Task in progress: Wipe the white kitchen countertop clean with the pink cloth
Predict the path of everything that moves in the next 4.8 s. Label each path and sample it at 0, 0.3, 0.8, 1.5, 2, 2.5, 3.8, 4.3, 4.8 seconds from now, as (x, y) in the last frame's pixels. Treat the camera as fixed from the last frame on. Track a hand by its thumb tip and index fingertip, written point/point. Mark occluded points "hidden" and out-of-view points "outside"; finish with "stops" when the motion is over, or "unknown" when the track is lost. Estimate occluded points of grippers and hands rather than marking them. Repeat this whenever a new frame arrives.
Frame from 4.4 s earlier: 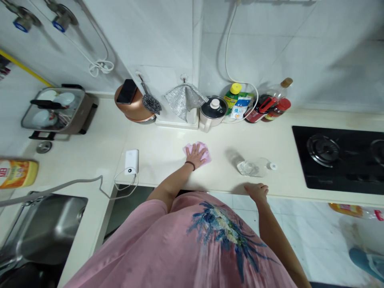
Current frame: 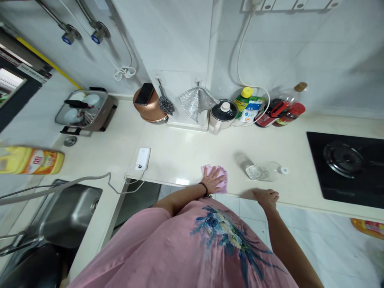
pink cloth: (215, 178) (213, 166) (211, 143) (235, 145) (248, 135) (256, 142) (239, 157) (226, 178) (189, 163)
left hand: (221, 189)/(224, 177) (220, 175)/(222, 164) (218, 148)/(216, 138) (243, 152)/(243, 142) (255, 140)/(254, 131) (264, 149)/(264, 139) (247, 168)/(249, 157) (234, 191)/(237, 178) (196, 167)/(192, 157)

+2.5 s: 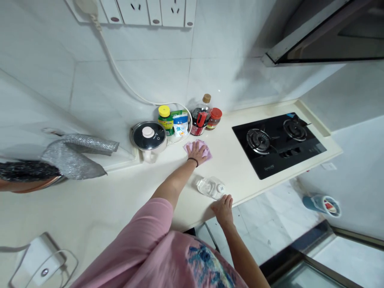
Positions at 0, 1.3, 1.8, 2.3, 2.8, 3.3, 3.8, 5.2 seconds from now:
pink cloth: (198, 151) (187, 176) (182, 208) (130, 216) (160, 201) (156, 202) (91, 230) (97, 247)
left hand: (207, 157)/(204, 146) (198, 184)/(196, 171) (193, 219)/(192, 201) (141, 216)/(132, 204) (172, 203)/(165, 191) (167, 206)/(162, 192) (103, 220)/(90, 217) (107, 236)/(94, 234)
right hand: (215, 206)/(224, 196) (214, 204)/(224, 194) (214, 203)/(225, 194) (213, 201)/(226, 193) (213, 200)/(226, 192) (214, 201)/(224, 192) (210, 201)/(220, 191) (211, 199)/(226, 180)

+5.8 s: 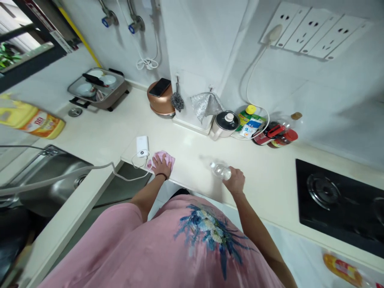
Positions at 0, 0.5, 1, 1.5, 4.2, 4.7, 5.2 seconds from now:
pink cloth: (161, 163) (163, 160) (197, 165) (216, 160) (173, 161) (191, 176) (221, 188)
clear plastic water bottle: (221, 170) (233, 165) (247, 163) stops
left hand: (169, 162)/(163, 155) (170, 160)/(164, 153) (203, 173)/(203, 163) (220, 168)/(223, 159) (181, 166)/(178, 156) (198, 185)/(196, 172) (206, 174)/(209, 168)
right hand: (226, 179)/(230, 169) (228, 171)/(237, 163) unknown

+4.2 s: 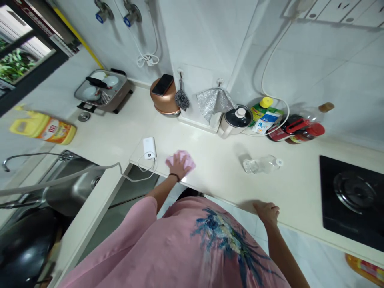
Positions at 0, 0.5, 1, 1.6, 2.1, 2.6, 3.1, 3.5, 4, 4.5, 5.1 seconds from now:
pink cloth: (181, 162) (200, 177) (233, 190) (235, 161) (271, 197) (273, 200) (255, 162) (285, 169) (258, 142) (294, 172) (272, 184)
clear plastic water bottle: (262, 165) (262, 165) (262, 165) (262, 165) (262, 165) (266, 160) (227, 143) stops
left hand: (190, 167)/(185, 157) (208, 186)/(206, 173) (216, 176)/(219, 169) (187, 173)/(187, 164) (223, 172)/(222, 156) (265, 170)/(262, 151) (212, 153)/(205, 141) (182, 168)/(176, 161) stops
right hand: (253, 202)/(266, 200) (256, 204)/(271, 203) (254, 200)/(266, 198) (226, 168)/(229, 159) (257, 197)/(265, 192) (258, 202)/(265, 196) (247, 170)/(249, 162) (275, 165)/(281, 164) (252, 146)/(255, 142) (283, 170)/(290, 167) (263, 189)/(266, 180)

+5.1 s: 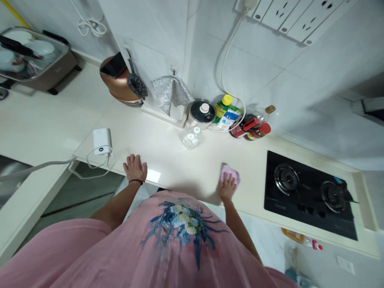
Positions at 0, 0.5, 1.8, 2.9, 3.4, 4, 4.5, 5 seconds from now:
pink cloth: (229, 176) (190, 176) (197, 175) (197, 175) (212, 169) (191, 154) (249, 157) (210, 140)
clear plastic water bottle: (192, 138) (192, 138) (237, 173) (269, 195) stops
right hand: (222, 181)/(226, 173) (185, 185)/(187, 174) (237, 178)/(244, 170) (249, 193)/(257, 189) (208, 172)/(209, 165) (187, 158)/(188, 150) (243, 154)/(248, 152) (206, 142)/(206, 136)

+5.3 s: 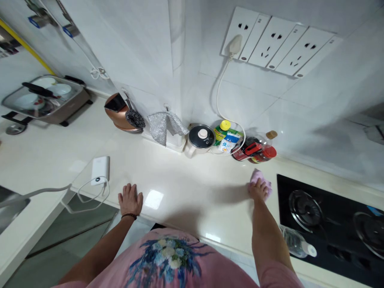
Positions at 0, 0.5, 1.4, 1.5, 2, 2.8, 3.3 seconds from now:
pink cloth: (260, 183) (205, 183) (207, 204) (229, 218) (196, 209) (220, 194) hidden
right hand: (253, 182)/(258, 178) (202, 188)/(203, 178) (201, 213)/(203, 201) (222, 222)/(225, 211) (190, 218)/(193, 205) (212, 194)/(218, 187) unknown

